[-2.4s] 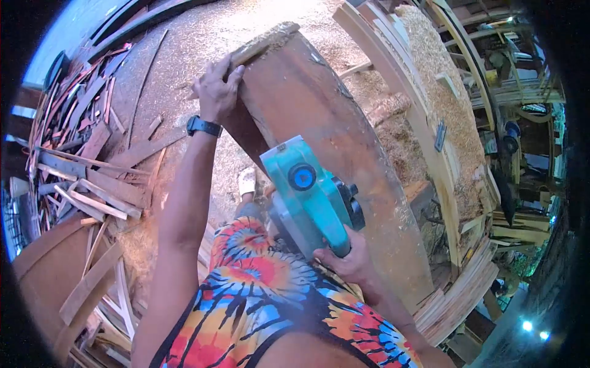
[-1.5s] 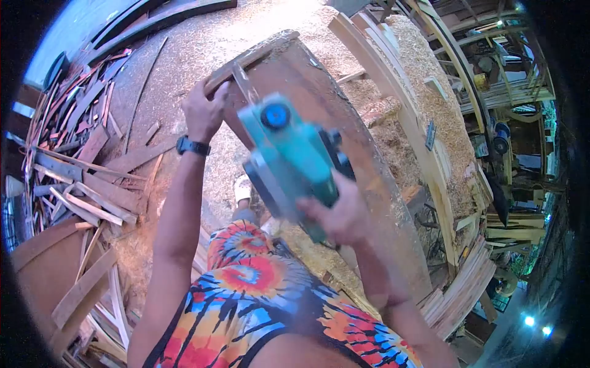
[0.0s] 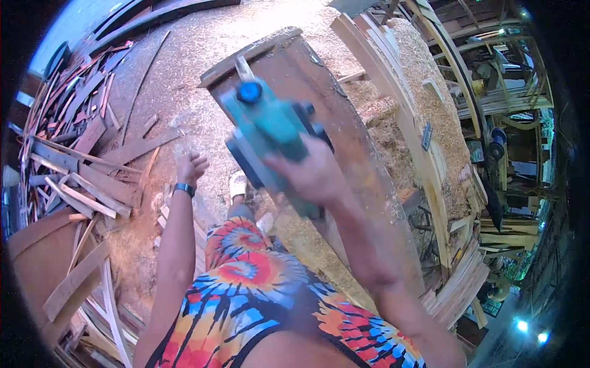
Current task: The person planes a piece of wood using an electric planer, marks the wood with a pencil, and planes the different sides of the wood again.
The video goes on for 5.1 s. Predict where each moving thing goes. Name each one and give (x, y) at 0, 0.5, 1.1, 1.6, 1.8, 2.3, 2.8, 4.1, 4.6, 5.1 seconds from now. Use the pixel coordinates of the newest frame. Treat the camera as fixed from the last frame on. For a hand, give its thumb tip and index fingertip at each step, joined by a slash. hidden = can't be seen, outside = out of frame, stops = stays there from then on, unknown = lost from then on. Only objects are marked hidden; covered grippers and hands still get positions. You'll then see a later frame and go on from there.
teal electric planer: (275, 143) (305, 196) (230, 69) (317, 112) (341, 131) (348, 136) (375, 188) stops
short pale wood plank: (243, 68) (243, 68) (243, 68) (243, 68) (273, 98) (320, 142) (381, 240) (419, 297) stops
pencil: hidden hidden hidden hidden hidden hidden (430, 312) (429, 300) (424, 282) (432, 293)
left hand: (190, 152)/(199, 154) (212, 214)/(210, 218) (201, 178)/(203, 185) (241, 110)/(243, 121) (277, 118)/(257, 130) (273, 145)/(274, 142) (362, 210)/(360, 198) (397, 267)/(394, 274) (394, 265)/(387, 270) (395, 264)/(389, 272)
right hand: (267, 160)/(277, 145) (309, 238)/(316, 222) (205, 64)/(222, 51) (327, 120)/(334, 104) (347, 138)/(353, 132) (365, 163)/(387, 143) (405, 265)/(411, 260) (423, 280)/(417, 275) (414, 262)/(411, 260) (416, 280)/(418, 273)

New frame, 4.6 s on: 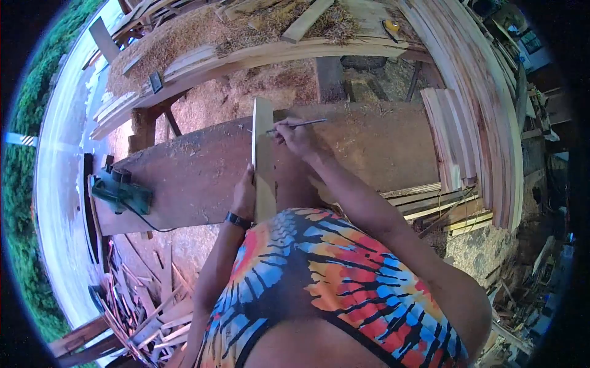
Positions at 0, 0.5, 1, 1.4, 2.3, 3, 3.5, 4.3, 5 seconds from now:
short pale wood plank: (264, 160) (260, 161) (255, 165) (255, 163) (251, 159) (310, 139) (393, 131) hidden hidden
pencil: (297, 125) (301, 123) (330, 132) (296, 118) (281, 170) (309, 147) (390, 151) (397, 120) (409, 117)
left hand: (247, 166)/(270, 170) (245, 164)/(271, 170) (244, 163)/(270, 168) (242, 163)/(267, 168) (239, 162)/(259, 170) (292, 158)/(302, 164) (295, 172)/(303, 175) (285, 162)/(292, 166) (236, 181)/(244, 181)
right hand: (277, 125)/(274, 129) (286, 139)/(284, 129) (313, 113)/(324, 93) (282, 105)/(277, 122) (256, 173)/(258, 178) (297, 137)/(315, 127) (386, 150)/(399, 132) (410, 127)/(411, 125) (297, 33)/(293, 41)

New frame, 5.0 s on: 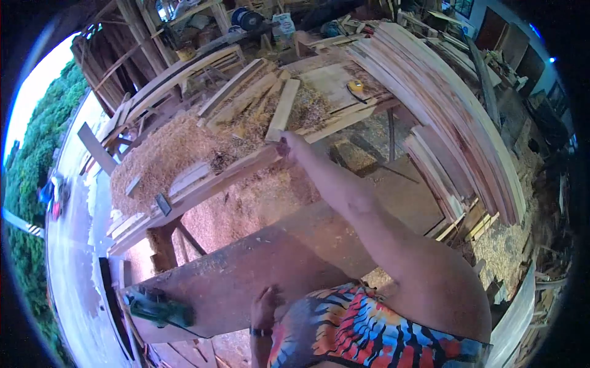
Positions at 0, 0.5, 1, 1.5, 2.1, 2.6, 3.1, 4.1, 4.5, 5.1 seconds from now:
short pale wood plank: (283, 109) (269, 102) (183, 283) (154, 338) (139, 340) (125, 340) (122, 343) (126, 343) (120, 344) (117, 345)
left hand: (270, 287)/(276, 284) (252, 302)/(259, 296) (201, 299)/(195, 288) (163, 344)/(161, 333) (136, 343)/(138, 331) (130, 344)/(122, 334) (127, 346)/(121, 337) (128, 343)/(131, 334) (124, 347)/(120, 335) (122, 348)/(120, 336)
right hand: (278, 130)/(277, 138) (263, 152)/(274, 152) (229, 311)/(225, 298) (180, 332)/(162, 320) (152, 316)/(144, 303) stops

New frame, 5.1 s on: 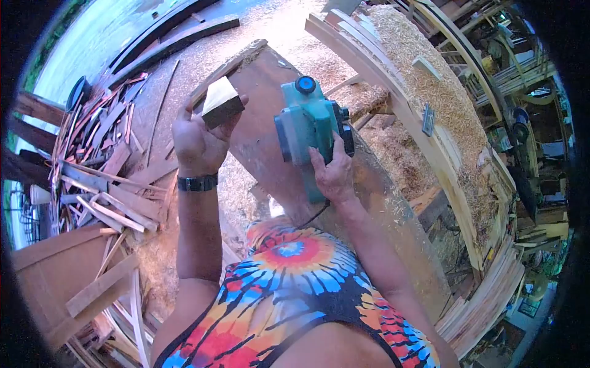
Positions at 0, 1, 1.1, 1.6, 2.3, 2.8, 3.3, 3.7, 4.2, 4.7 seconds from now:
teal electric planer: (312, 131) (317, 180) (311, 191) (277, 190) (218, 113) (199, 91) (290, 191) (273, 173) (229, 123) (202, 92)
short pale wood plank: (221, 99) (246, 133) (246, 132) (243, 127) (199, 82) (199, 82) (240, 122) (238, 118) (217, 91) (217, 91)
left hand: (189, 96)/(219, 82) (236, 111)/(222, 96) (229, 103)/(219, 88) (226, 100)/(217, 84) (173, 120)/(172, 116) (183, 146)/(180, 143) (211, 108)/(215, 90) (209, 117)/(219, 92) (182, 129)/(181, 109) (181, 150)/(178, 133)
right hand: (313, 149)/(331, 130) (331, 200)/(333, 193) (326, 219)/(330, 209) (290, 231)/(304, 219) (223, 127)/(242, 130) (191, 90)/(200, 88) (299, 237)/(312, 223) (280, 218)/(294, 209) (235, 154)/(245, 143) (187, 92)/(201, 88)

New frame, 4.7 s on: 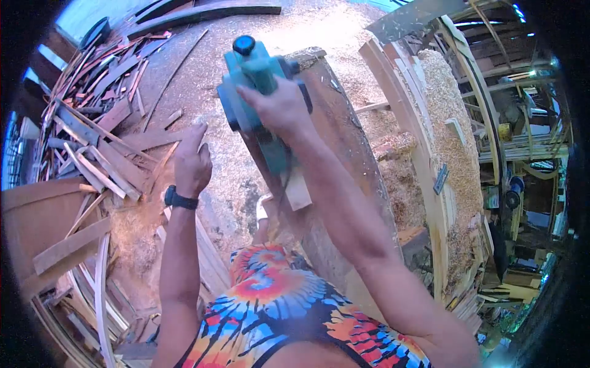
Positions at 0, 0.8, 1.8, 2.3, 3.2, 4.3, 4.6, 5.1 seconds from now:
teal electric planer: (258, 97) (315, 226) (292, 153) (263, 79) (357, 178) (354, 184) stops
short pale wood plank: (296, 189) (280, 139) (261, 91) (261, 91) (278, 137) (266, 117) (265, 113) (265, 112)
left hand: (203, 145)/(204, 125) (240, 124)/(260, 97) (228, 126)/(234, 97) (209, 138)/(213, 118) (304, 181)/(268, 151) (230, 121)/(279, 119) (235, 114)/(277, 110) (246, 109)/(276, 108)
right hand: (239, 89)/(252, 87) (311, 268)/(322, 258) (283, 181)/(297, 177) (237, 74)/(254, 67) (356, 190)/(362, 176) stops

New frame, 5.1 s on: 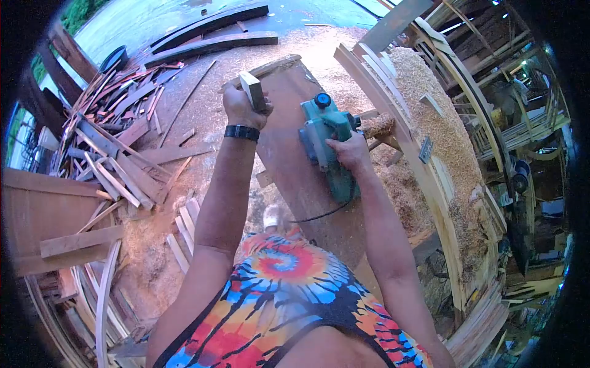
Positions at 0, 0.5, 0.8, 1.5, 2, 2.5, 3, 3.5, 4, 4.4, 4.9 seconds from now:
short pale wood plank: (252, 91) (260, 107) (256, 95) (257, 92) (256, 90) (252, 91) (251, 91) (257, 90) (261, 89) (265, 122) (265, 126)
left hand: (236, 81)/(255, 80) (256, 109)/(266, 106) (244, 91)/(255, 83) (246, 86)/(257, 80) (245, 85)/(256, 77) (242, 87)/(254, 80) (245, 86)/(256, 80) (245, 85)/(257, 78) (246, 83)/(257, 76) (284, 120)/(256, 107) (276, 129)/(261, 114)

